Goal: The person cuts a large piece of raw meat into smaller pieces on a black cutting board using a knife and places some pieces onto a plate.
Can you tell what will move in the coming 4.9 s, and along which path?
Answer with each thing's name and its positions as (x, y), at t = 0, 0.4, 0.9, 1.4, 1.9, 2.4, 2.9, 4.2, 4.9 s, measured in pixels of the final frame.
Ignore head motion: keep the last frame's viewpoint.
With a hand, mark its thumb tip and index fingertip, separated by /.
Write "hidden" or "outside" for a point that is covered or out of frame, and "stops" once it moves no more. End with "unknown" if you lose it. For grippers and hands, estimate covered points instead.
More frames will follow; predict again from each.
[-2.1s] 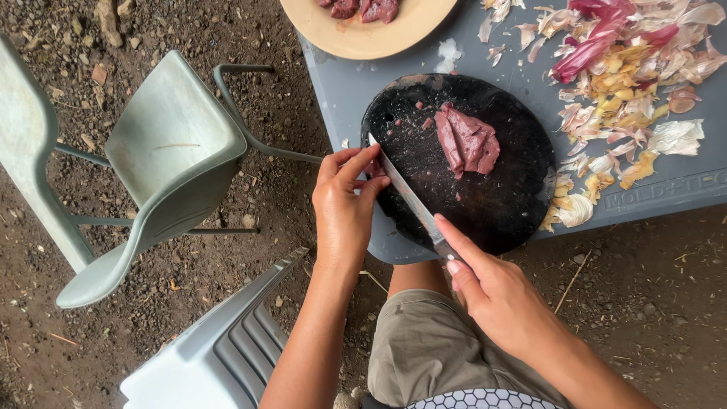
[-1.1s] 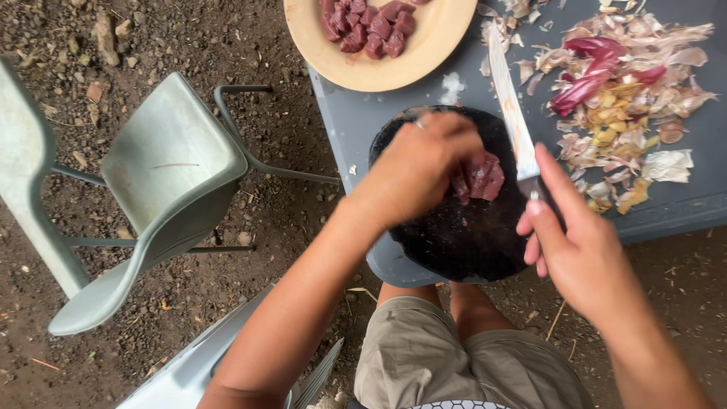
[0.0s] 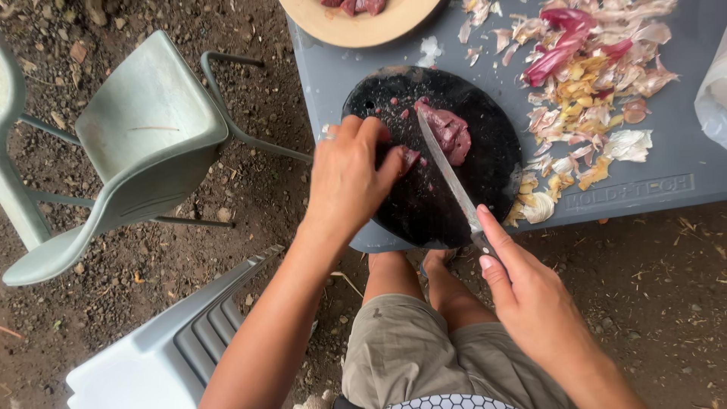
serrated knife with dark handle: (462, 199) (446, 211) (444, 205) (443, 209) (433, 197) (429, 204) (433, 204) (497, 63) (500, 178)
strip of raw meat: (406, 157) (412, 154) (386, 141) (403, 153) (395, 151) (387, 144) (393, 144) hidden hidden
left hand: (397, 155)/(379, 143) (405, 169)/(400, 150) (390, 148)/(382, 134) (399, 170)/(392, 148) (391, 156)/(387, 144) (382, 159)/(376, 146) (379, 145)/(373, 137) (420, 76)/(442, 48) (426, 165)/(418, 149)
right hand: (481, 255)/(482, 199) (473, 285)/(466, 222) (472, 279)/(465, 217) (469, 289)/(465, 223) (459, 269)/(451, 209) (459, 279)/(450, 214) (460, 274)/(451, 214) (498, 120)/(516, 43) (505, 241)/(519, 181)

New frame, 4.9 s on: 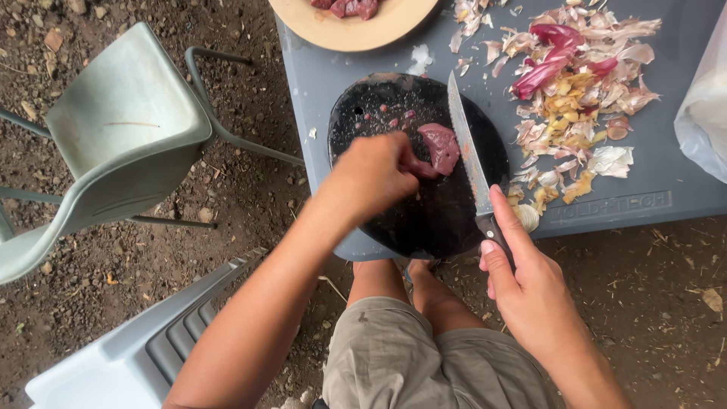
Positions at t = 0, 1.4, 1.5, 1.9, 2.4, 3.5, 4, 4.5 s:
serrated knife with dark handle: (479, 187) (432, 198) (427, 198) (410, 194) (429, 211) (393, 171) (401, 203) (393, 184)
strip of raw meat: (418, 167) (381, 150) (375, 146) (379, 145) (375, 153) (374, 141) (355, 138) (351, 130)
left hand: (409, 172)/(402, 157) (371, 164)/(385, 128) (373, 167)/(373, 131) (371, 160)/(370, 143) (371, 162)/(370, 138) (368, 157)/(365, 140) (352, 155)/(344, 139) (350, 148)/(343, 133)
right hand: (483, 249)/(497, 192) (447, 272)/(451, 212) (447, 278)/(446, 215) (435, 272)/(426, 206) (457, 285)/(449, 223) (422, 250)/(416, 192) (432, 280)/(422, 216) (421, 259)/(411, 193)

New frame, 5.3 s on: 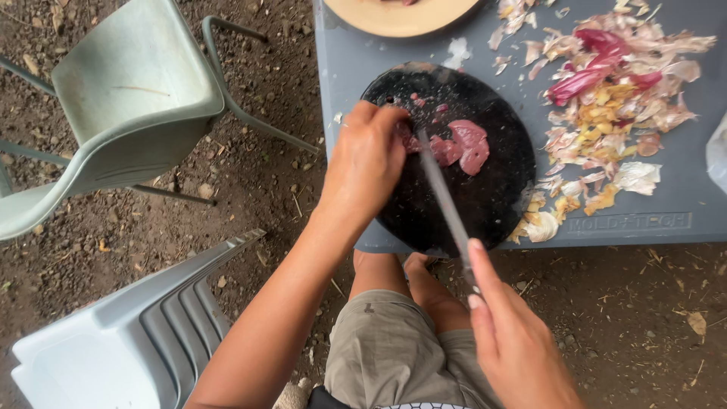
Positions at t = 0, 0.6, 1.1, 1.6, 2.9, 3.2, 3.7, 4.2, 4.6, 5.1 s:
serrated knife with dark handle: (454, 222) (463, 217) (452, 166) (510, 98) (468, 204) (461, 214) (446, 163) (539, 173) (504, 193) (468, 189)
small slab of raw meat: (471, 145) (471, 145) (471, 145) (471, 145) (471, 145) (471, 145) (471, 145) (448, 141) (431, 139) (437, 128)
strip of raw meat: (408, 136) (446, 157) (403, 93) (413, 3) hidden hidden hidden hidden hidden hidden
left hand: (400, 137)/(403, 115) (432, 168)/(445, 145) (427, 104)/(425, 84) (399, 23)/(410, 18) (410, 138)/(409, 127) (398, 154)/(412, 130) (401, 72)/(409, 49) (474, 165)/(492, 150) (436, 147)/(427, 119) (433, 144)/(431, 128)
right hand: (469, 297)/(479, 235) (468, 275)/(479, 220) (455, 221)/(470, 153) (501, 156)/(526, 94) (477, 252)/(482, 201) (474, 270)/(475, 222) (460, 212)/(464, 160) (534, 226)/(550, 175) (506, 246)/(520, 192) (485, 265)/(488, 200)

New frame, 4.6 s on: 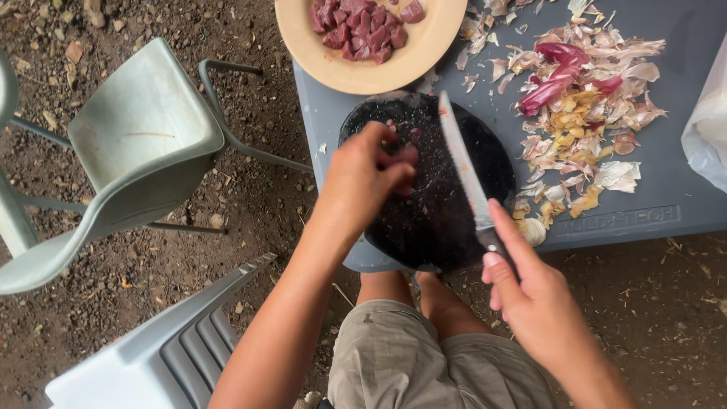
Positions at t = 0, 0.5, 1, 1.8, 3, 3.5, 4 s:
serrated knife with dark handle: (479, 207) (443, 207) (440, 217) (415, 200) (420, 195) (407, 206) (415, 218)
small slab of raw meat: (400, 165) (402, 156) (389, 158) (377, 153) (368, 169) (365, 166) (362, 170)
left hand: (407, 171)/(396, 145) (404, 168)/(400, 154) (383, 165)/(387, 147) (378, 165)/(376, 152) (372, 178)/(366, 160) (367, 173)/(362, 161) (367, 173)/(361, 160)
right hand: (486, 259)/(495, 205) (467, 280)/(463, 217) (461, 285)/(457, 224) (444, 272)/(433, 210) (450, 269)/(438, 209) (440, 277)/(424, 216) (440, 285)/(429, 223)

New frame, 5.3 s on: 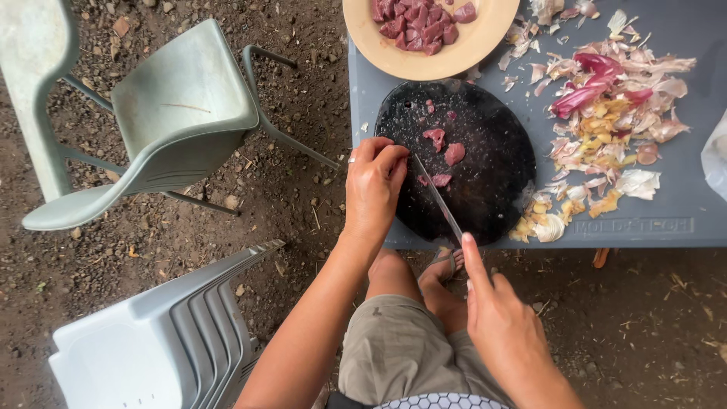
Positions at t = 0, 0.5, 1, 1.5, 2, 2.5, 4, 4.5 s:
serrated knife with dark handle: (452, 223) (452, 204) (434, 202) (464, 212) (465, 201) (454, 105) outside outside
small slab of raw meat: hidden (393, 152) (403, 153) (413, 157) (439, 151) (412, 41) hidden hidden
left hand: (401, 160)/(403, 150) (399, 164)/(394, 150) (402, 163)/(402, 154) (404, 157)/(406, 138) (443, 168)/(443, 134) (423, 52)/(426, 28) unknown
right hand: (465, 288)/(467, 230) (475, 268)/(471, 213) (456, 268)/(447, 209) (478, 265)/(483, 213) (473, 247)/(478, 204) (468, 156)/(471, 101) outside outside

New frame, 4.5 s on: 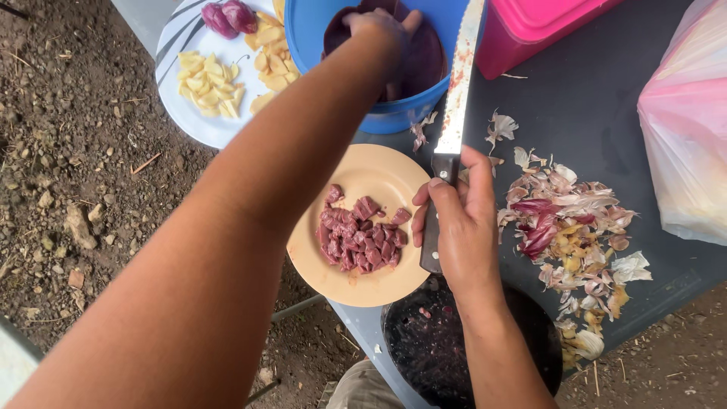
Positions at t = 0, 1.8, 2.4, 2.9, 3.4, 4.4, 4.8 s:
serrated knife with dark handle: (451, 136) (477, 242) (519, 286) (535, 329) (520, 370) (569, 343) (564, 291)
large whole raw liver: (403, 59) hidden (450, 316) (492, 354) (436, 309) (419, 264) (451, 296)
right hand: (438, 183)/(443, 152) (480, 286)/(472, 253) (533, 337)/(519, 300) (553, 359)/(531, 316) (564, 392)/(516, 360) (645, 390)/(586, 335) (610, 342)/(572, 291)

